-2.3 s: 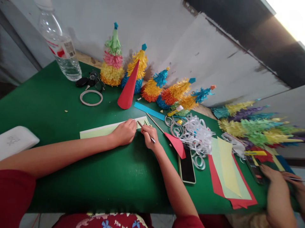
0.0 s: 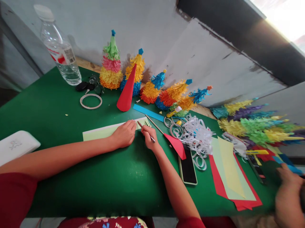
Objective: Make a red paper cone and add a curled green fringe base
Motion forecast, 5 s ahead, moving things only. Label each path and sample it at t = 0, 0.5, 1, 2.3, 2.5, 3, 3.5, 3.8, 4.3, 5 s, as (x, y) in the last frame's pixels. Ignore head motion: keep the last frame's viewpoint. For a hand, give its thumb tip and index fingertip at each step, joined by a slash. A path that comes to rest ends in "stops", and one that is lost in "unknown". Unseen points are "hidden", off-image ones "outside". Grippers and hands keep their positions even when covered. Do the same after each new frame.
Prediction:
silver craft knife: (146, 132) (148, 139) (153, 142) (148, 139) (149, 143) (146, 131) (145, 131) (145, 136) (147, 142) (145, 130)
right hand: (144, 131)/(144, 136) (145, 138)/(146, 142) (150, 141)/(150, 146) (145, 139)/(146, 143) (146, 143)/(147, 147) (144, 131)/(144, 135) (142, 131)/(142, 135) (142, 135)/(142, 140) (144, 143)/(144, 146) (143, 130)/(144, 134)

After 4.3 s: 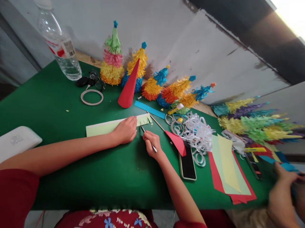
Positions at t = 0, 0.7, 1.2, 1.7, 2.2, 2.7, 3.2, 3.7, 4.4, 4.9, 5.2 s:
silver craft knife: (149, 139) (147, 127) (147, 130) (149, 138) (148, 127) (146, 128) (150, 139) (148, 126) (151, 127) (150, 125) (148, 125)
left hand: (137, 130)/(137, 119) (137, 130)/(137, 121) (137, 130)/(137, 120) (137, 130)/(137, 120) (137, 130)/(137, 120) (137, 130)/(136, 121) (137, 130)/(136, 120) (137, 130)/(137, 120) (137, 116)/(137, 119) (130, 109)/(129, 114) (128, 108)/(127, 110)
right hand: (145, 139)/(146, 143) (145, 126)/(145, 131) (144, 130)/(145, 134) (146, 137)/(147, 141) (147, 128)/(147, 133) (144, 128)/(144, 132) (147, 139)/(148, 143) (146, 127)/(146, 132) (150, 128)/(152, 132) (149, 125)/(149, 129) (146, 125)/(145, 130)

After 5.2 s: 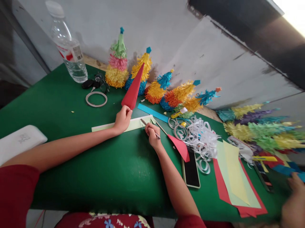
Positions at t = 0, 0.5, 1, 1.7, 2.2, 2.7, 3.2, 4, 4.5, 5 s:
silver craft knife: (150, 129) (149, 129) (148, 130) (152, 143) (151, 129) (148, 129) (149, 134) (152, 132) (148, 129) (149, 131)
left hand: (131, 110)/(130, 113) (132, 111)/(131, 115) (134, 130)/(139, 122) (135, 130)/(139, 121) (138, 130)/(140, 121) stops
right hand: (148, 128)/(147, 133) (147, 129)/(147, 134) (145, 130)/(146, 134) (149, 142)/(150, 147) (149, 130)/(149, 134) (146, 129)/(146, 133) (145, 134)/(146, 138) (150, 132)/(150, 137) (146, 129)/(147, 133) (146, 131)/(147, 135)

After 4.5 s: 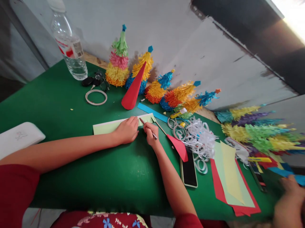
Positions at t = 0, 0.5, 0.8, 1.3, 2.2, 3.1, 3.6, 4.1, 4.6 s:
silver craft knife: (148, 129) (148, 131) (150, 137) (151, 130) (148, 132) (147, 128) (149, 134) (153, 136) (148, 128)
right hand: (146, 128)/(146, 133) (146, 130)/(146, 135) (147, 137)/(147, 141) (149, 130)/(149, 135) (146, 133)/(147, 137) (144, 128)/(144, 132) (146, 134)/(147, 138) (150, 135)/(150, 140) (146, 127)/(145, 132)

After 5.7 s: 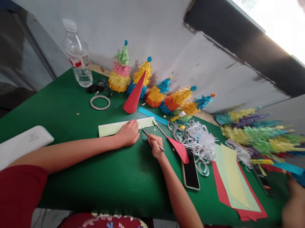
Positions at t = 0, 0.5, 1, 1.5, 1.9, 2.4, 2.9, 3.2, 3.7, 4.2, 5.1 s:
silver craft knife: (153, 141) (149, 130) (148, 132) (152, 140) (149, 130) (150, 134) (154, 136) (148, 130) (152, 137) (153, 132) (151, 137)
right hand: (151, 140)/(152, 145) (147, 130)/(147, 134) (145, 131)/(146, 136) (150, 139)/(150, 144) (146, 129)/(146, 134) (147, 135)/(148, 139) (151, 135)/(151, 140) (146, 130)/(146, 134) (149, 137)/(150, 142) (150, 133)/(150, 137) (149, 137)/(150, 142)

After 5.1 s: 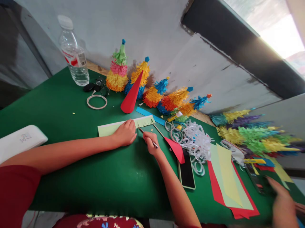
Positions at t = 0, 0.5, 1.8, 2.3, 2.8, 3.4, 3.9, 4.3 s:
silver craft knife: (148, 137) hidden (145, 130) (146, 137) (148, 131) (142, 131) (147, 143) (146, 131)

